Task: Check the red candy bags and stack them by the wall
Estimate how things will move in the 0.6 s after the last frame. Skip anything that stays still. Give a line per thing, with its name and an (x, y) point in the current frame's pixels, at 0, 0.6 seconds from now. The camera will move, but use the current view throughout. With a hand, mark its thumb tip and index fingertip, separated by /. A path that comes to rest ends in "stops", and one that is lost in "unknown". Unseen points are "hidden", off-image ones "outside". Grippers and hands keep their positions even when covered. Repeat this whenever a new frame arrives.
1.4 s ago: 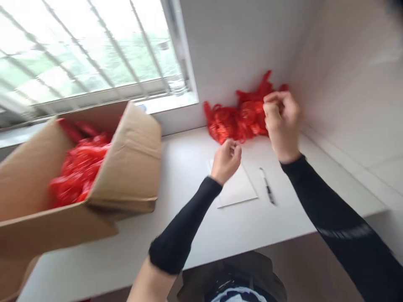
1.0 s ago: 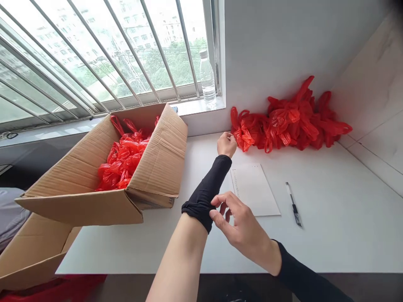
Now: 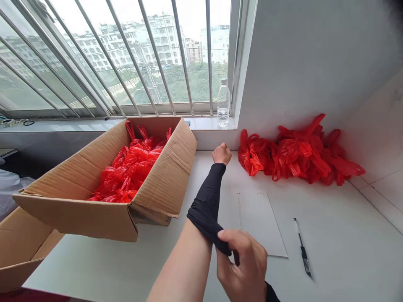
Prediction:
left hand: (229, 145)/(227, 145) (216, 127)/(216, 129)
right hand: (218, 236)/(211, 230) (220, 227)/(218, 217)

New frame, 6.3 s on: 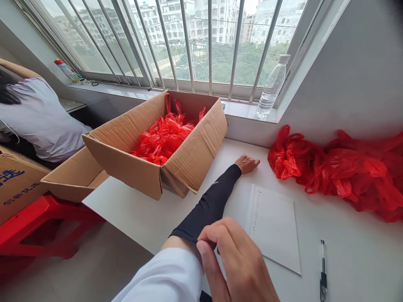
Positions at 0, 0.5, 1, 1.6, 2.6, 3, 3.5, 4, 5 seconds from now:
left hand: (256, 168)/(254, 163) (263, 145)/(259, 144) (253, 139)/(251, 140) (255, 142)/(253, 143) (257, 164)/(254, 159) (256, 167)/(254, 161) (256, 167)/(253, 161) unknown

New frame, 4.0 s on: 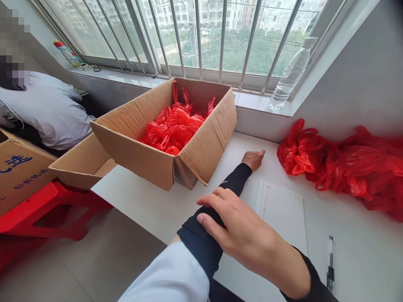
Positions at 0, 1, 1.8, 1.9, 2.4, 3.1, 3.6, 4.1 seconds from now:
right hand: (204, 212)/(200, 213) (253, 169)/(251, 170) (244, 209)/(246, 227) (248, 208)/(247, 228) (254, 211)/(251, 231) (253, 194)/(250, 208) (227, 259)/(212, 255) (230, 268)/(228, 266)

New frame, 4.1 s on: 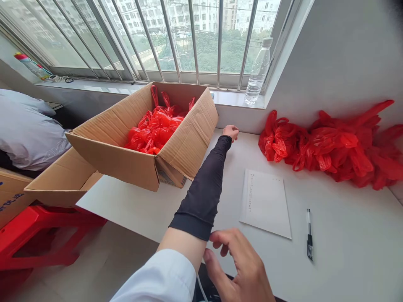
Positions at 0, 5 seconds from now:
right hand: (211, 248)/(210, 247) (319, 110)/(298, 122)

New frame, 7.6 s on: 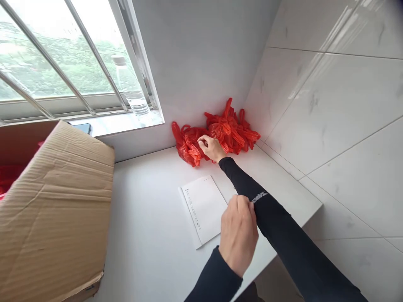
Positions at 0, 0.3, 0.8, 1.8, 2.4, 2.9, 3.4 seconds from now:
red plastic candy bag: (189, 147) (189, 147) (184, 158) (182, 269) (179, 273) (184, 269) (183, 265)
left hand: (254, 213)/(257, 223) (215, 226)/(219, 228) (165, 267)/(173, 260) (153, 290)/(162, 270) (144, 284)/(147, 282) (134, 285)/(140, 276) (125, 301)/(130, 289)
right hand: (200, 142)/(198, 143) (189, 151)/(192, 146) (187, 153)/(187, 152) (208, 243)/(203, 234) (211, 249)/(208, 252) (213, 245)/(214, 248) (222, 254)/(223, 240)

